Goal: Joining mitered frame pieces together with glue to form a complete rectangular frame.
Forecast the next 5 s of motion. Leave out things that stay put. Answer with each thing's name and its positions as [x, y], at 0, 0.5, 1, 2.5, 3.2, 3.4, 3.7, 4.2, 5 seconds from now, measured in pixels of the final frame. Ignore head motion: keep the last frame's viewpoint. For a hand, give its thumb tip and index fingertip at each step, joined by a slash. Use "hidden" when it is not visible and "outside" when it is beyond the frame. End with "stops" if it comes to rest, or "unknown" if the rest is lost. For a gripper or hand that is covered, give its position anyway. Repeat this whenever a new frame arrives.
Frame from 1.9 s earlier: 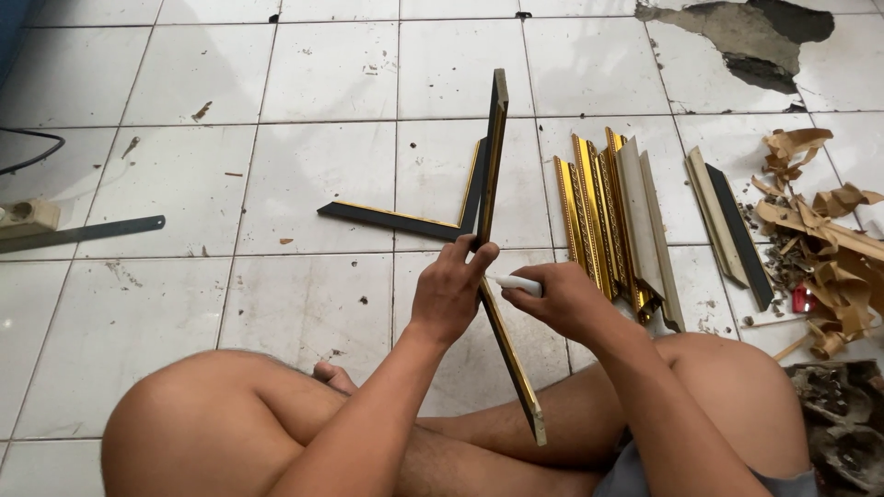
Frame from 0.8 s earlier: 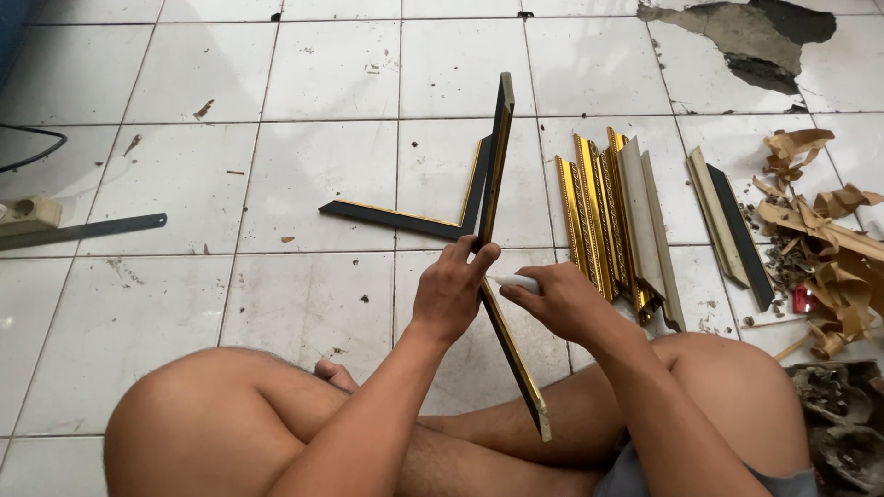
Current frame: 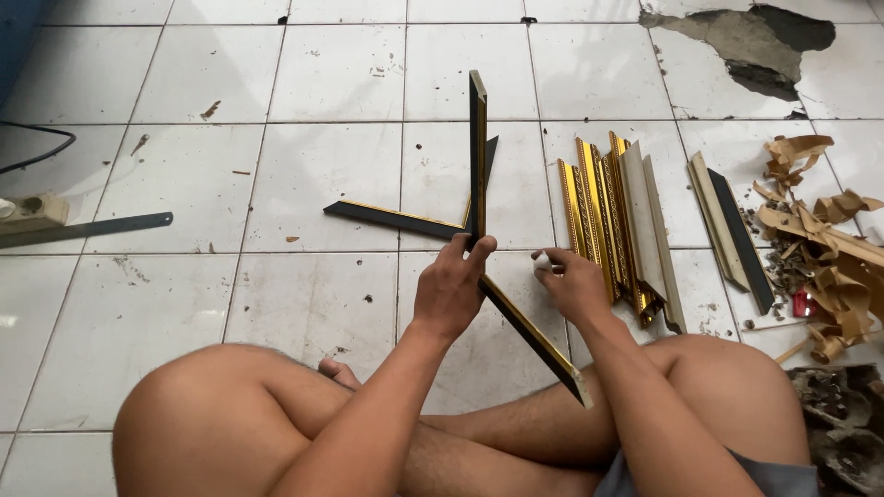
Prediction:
black and gold L-shaped frame half: [478, 207] [450, 197] [481, 211] [487, 215] [462, 242] [463, 249] [459, 233] [483, 207] [478, 202]
black and gold L-shaped frame half: [413, 224] [413, 224] [413, 224] [417, 221] [373, 231] [374, 214] [374, 214] [373, 240] [355, 259]
left hand: [476, 269]/[488, 251] [477, 275]/[476, 239] [504, 245]/[460, 204] [460, 253]/[444, 217] [416, 281]/[407, 245] [476, 278]/[472, 216] [496, 242]/[489, 231] [452, 279]/[443, 231] [466, 307]/[461, 287]
right hand: [537, 278]/[537, 257] [558, 278]/[555, 245] [558, 244]/[538, 257] [564, 236]/[550, 230] [544, 240]/[524, 239] [539, 221]/[508, 228] [556, 229]/[504, 247] [486, 268]/[482, 275] [492, 283]/[498, 278]

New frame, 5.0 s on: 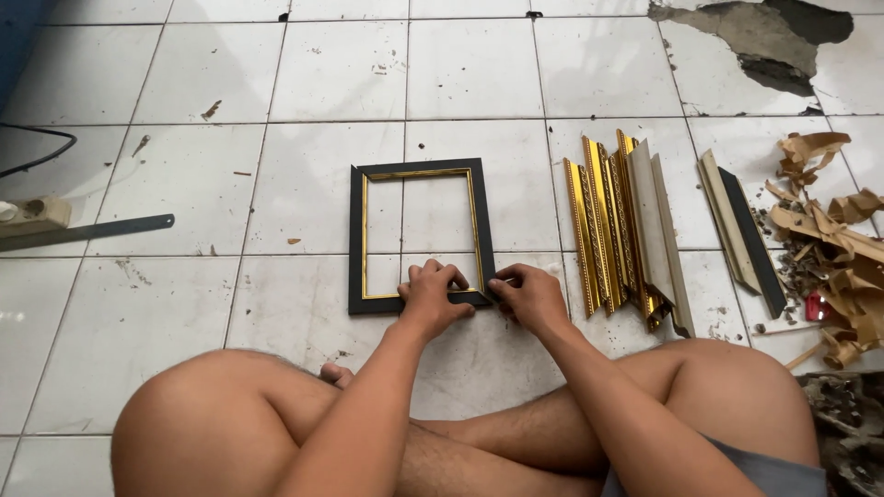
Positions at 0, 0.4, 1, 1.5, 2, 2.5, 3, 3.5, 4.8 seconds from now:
small white glue bottle: [547, 275] [547, 275] [547, 275] [547, 275] [547, 275] [547, 275] [547, 275] [529, 297] [514, 310]
left hand: [468, 311]/[462, 290] [473, 312]/[465, 293] [471, 310]/[467, 294] [472, 309]/[467, 293] [474, 304]/[487, 277] stops
right hand: [493, 287]/[500, 281] [486, 287]/[495, 293] [486, 284]/[496, 293] [487, 286]/[497, 293] [492, 300]/[495, 312] [519, 331]/[527, 344] [554, 290]/[573, 253] [519, 310]/[529, 296] [513, 320]/[516, 314]

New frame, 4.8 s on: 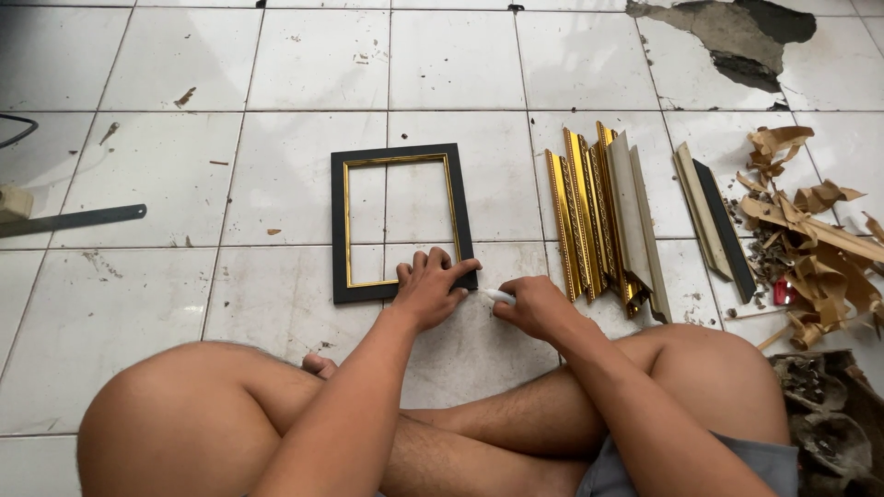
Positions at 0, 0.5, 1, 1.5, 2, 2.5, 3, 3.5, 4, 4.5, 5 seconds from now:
black and gold L-shaped frame half: [340, 253] [340, 253] [340, 252] [340, 253] [338, 252] [337, 251] [335, 251] [329, 249] [331, 249] [319, 198] [332, 207]
small white glue bottle: [500, 297] [499, 296] [537, 257] stops
left hand: [464, 288]/[475, 264] [463, 289]/[476, 264] [463, 289]/[476, 264] [464, 289]/[476, 264] [463, 290]/[475, 265] [461, 289]/[474, 265] [464, 288]/[472, 277] [473, 288]/[467, 288] [392, 274]/[358, 286] [369, 252]/[336, 241] [412, 287]/[411, 260]
right hand: [499, 306]/[502, 301] [495, 306]/[500, 303] [529, 272]/[528, 253] [503, 303]/[512, 298] [490, 293]/[495, 312] [499, 311]/[502, 318] [498, 287]/[504, 318] [497, 284]/[500, 314] [499, 277]/[500, 305] [490, 273]/[486, 271] [480, 282]/[476, 277]

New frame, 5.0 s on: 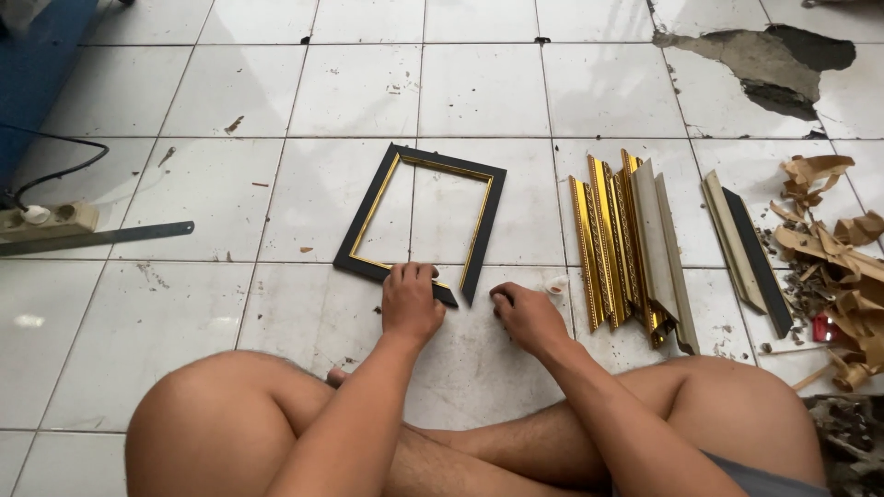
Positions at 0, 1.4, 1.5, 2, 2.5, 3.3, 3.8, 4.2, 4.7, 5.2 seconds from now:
black and gold L-shaped frame half: [489, 213] [493, 207] [492, 207] [489, 208] [490, 211] [467, 208] stops
black and gold L-shaped frame half: [360, 226] [372, 236] [372, 236] [369, 242] [373, 242] [358, 270] stops
small white glue bottle: [555, 287] [555, 287] [555, 287] [555, 287] [555, 287] [554, 286] [531, 297] [516, 313] stops
left hand: [433, 304]/[433, 278] [466, 304]/[467, 287] [466, 304]/[467, 287] [468, 308]/[467, 290] [471, 304]/[489, 281] [474, 303]/[489, 282] stops
right hand: [500, 301]/[496, 296] [487, 293]/[494, 297] [487, 294]/[494, 297] [488, 295]/[494, 299] [492, 296]/[494, 298] [548, 295]/[585, 267] [524, 306]/[531, 296] [517, 328]/[527, 318] stops

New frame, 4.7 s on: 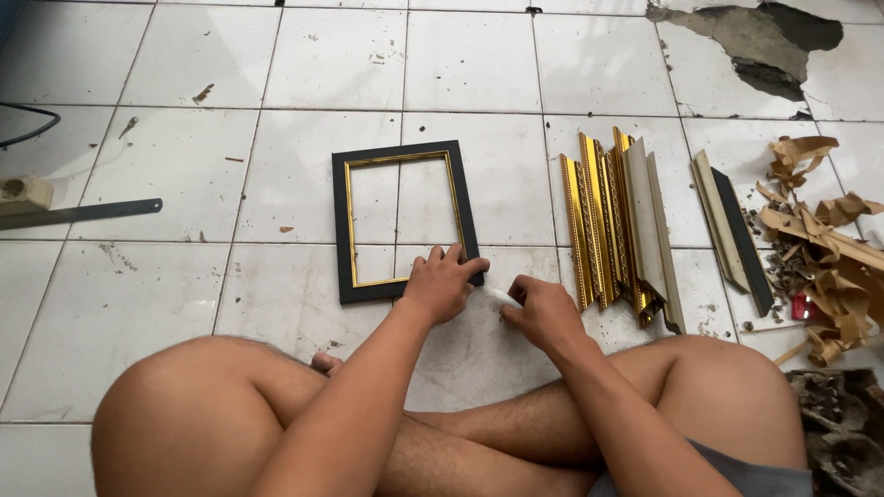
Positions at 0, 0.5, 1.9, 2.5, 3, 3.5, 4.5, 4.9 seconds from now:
small white glue bottle: [506, 298] [504, 298] [561, 257] stops
left hand: [468, 284]/[482, 266] [467, 284]/[481, 265] [468, 285]/[482, 267] [467, 285]/[481, 268] [466, 286]/[480, 268] [469, 292]/[476, 274] [472, 291]/[468, 292] [388, 191]/[377, 198]
right hand: [501, 309]/[514, 304] [501, 308]/[513, 305] [557, 265]/[578, 238] [488, 287]/[500, 286] [506, 299]/[501, 297] [518, 276]/[507, 297] [514, 275]/[502, 295] [504, 291]/[503, 312]

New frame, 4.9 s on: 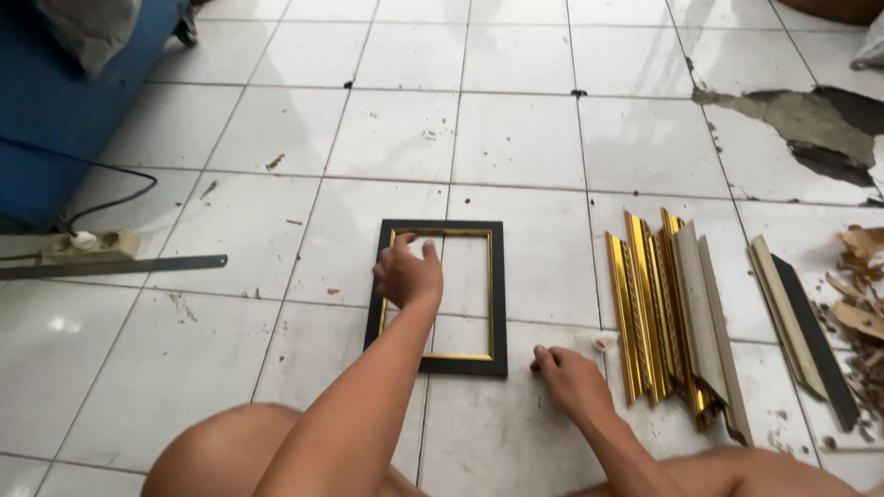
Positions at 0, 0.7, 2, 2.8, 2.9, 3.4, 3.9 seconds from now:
black and gold L-shaped frame half: [497, 269] [503, 340] [420, 328] [413, 318] stops
black and gold L-shaped frame half: [374, 312] [355, 327] [531, 273] [527, 263] stops
left hand: [429, 244]/[418, 250] [460, 254]/[404, 253] [493, 366]/[482, 337] [519, 369]/[512, 347] [518, 366]/[511, 346] [517, 355]/[512, 338] [518, 356]/[528, 320]
right hand: [539, 350]/[536, 369] [543, 411]/[541, 441] [548, 341]/[552, 347] [536, 337]/[541, 343] [534, 336]/[539, 343] [533, 329]/[538, 338] [534, 332]/[535, 336]

